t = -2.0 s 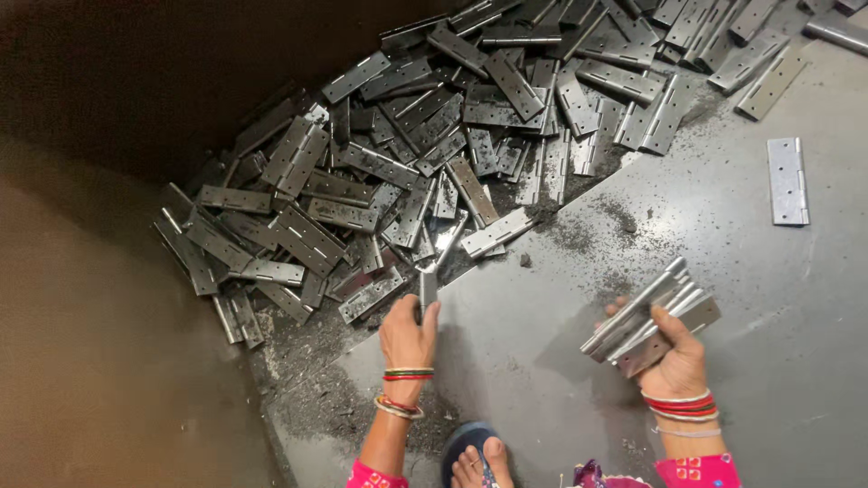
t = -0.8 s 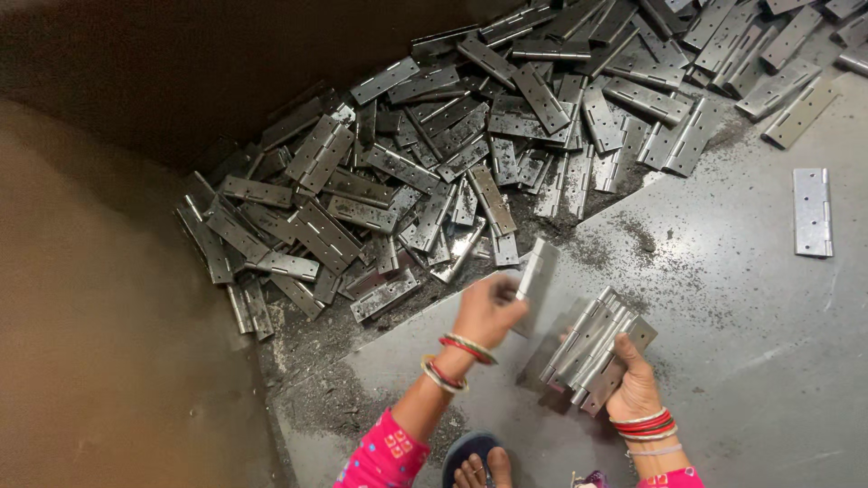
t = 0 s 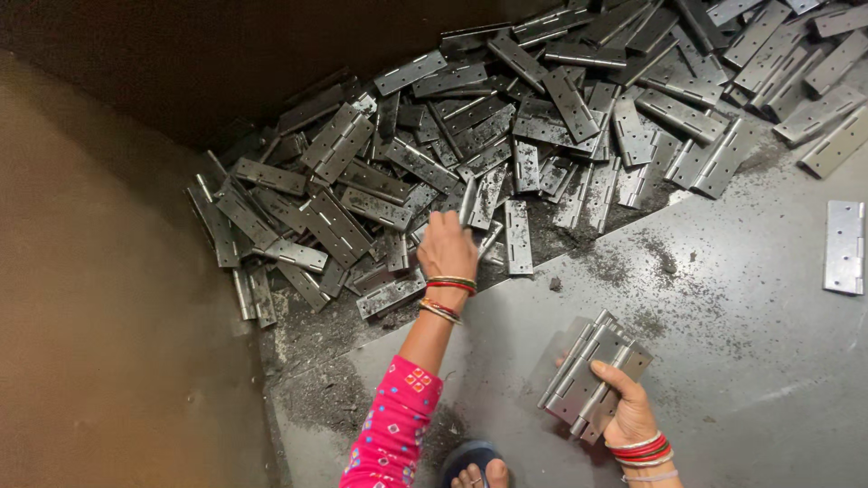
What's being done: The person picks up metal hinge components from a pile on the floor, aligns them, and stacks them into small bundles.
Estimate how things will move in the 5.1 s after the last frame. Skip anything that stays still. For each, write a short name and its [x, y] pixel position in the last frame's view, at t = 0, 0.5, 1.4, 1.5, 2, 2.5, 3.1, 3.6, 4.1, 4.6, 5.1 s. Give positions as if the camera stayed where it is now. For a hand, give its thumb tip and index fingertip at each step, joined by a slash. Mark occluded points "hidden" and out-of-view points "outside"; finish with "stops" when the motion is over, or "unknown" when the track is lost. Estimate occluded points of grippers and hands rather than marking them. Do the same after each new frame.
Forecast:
small bunch of steel hinges: [467, 203] [449, 205] [446, 199] [436, 206] [449, 208] [433, 234] [438, 346] [406, 353] [387, 335] [382, 328] [552, 355]
left hand: [470, 232]/[459, 227] [445, 208]/[444, 203] [441, 222]/[426, 208] [441, 227]/[420, 216] [464, 231]/[431, 200] [456, 252]/[426, 232] [467, 339]/[431, 314] [428, 335]/[399, 323] [418, 321]/[403, 312] [393, 307]/[390, 306] [580, 357]/[565, 330]

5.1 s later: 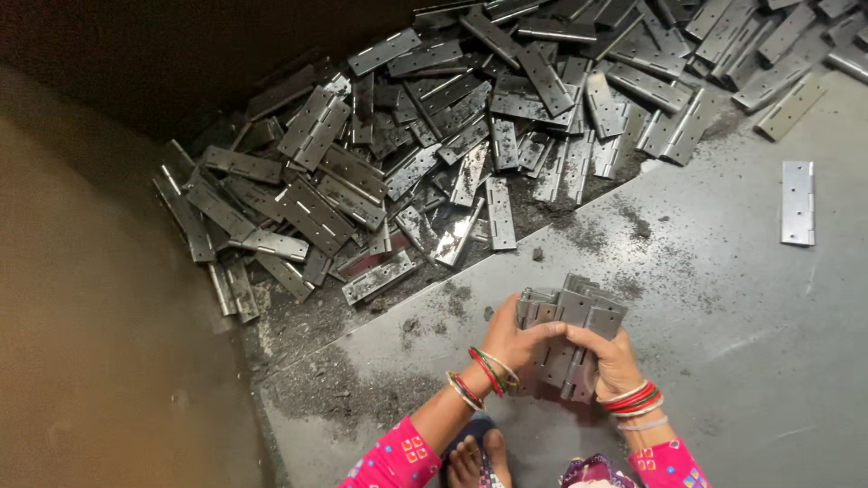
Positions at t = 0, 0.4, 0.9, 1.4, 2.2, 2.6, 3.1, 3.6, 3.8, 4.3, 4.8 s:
stack of steel hinges: [583, 332] [587, 334] [557, 306] [573, 335] [597, 327] [562, 331] [582, 311] [566, 321] [568, 311] [614, 344] [578, 307]
left hand: [565, 323]/[549, 301] [570, 387]/[539, 269] [553, 330]/[546, 294] [560, 366]/[551, 265] [573, 342]/[571, 299] [550, 329]/[560, 280] [557, 328]/[560, 303] [568, 344]/[552, 280] [557, 341]/[550, 297] [582, 352]/[589, 301] [561, 339]/[565, 291]
right hand: [574, 330]/[573, 309] [575, 374]/[581, 304] [559, 332]/[556, 318] [553, 383]/[581, 288] [580, 350]/[605, 304] [541, 360]/[567, 296] [565, 332]/[584, 303] [538, 368]/[583, 291] [555, 331]/[579, 293] [589, 378]/[659, 319] [563, 332]/[584, 291]

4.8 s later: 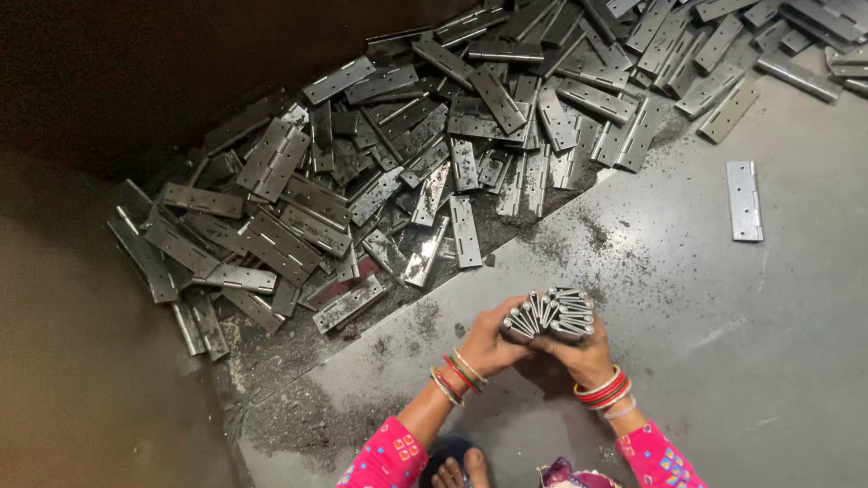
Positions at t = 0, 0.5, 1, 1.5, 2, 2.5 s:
stack of steel hinges: [548, 316] [571, 353] [530, 310] [556, 356] [542, 320] [540, 333]
left hand: [534, 350]/[534, 302] [544, 361]/[551, 301] [526, 340]/[515, 299] [533, 364]/[530, 295] [522, 338]/[527, 300] [539, 364]/[524, 286]
right hand: [536, 341]/[554, 299] [544, 386]/[597, 318] [526, 333]/[551, 288] [543, 403]/[590, 325] [524, 343]/[543, 304] [520, 375]/[549, 303]

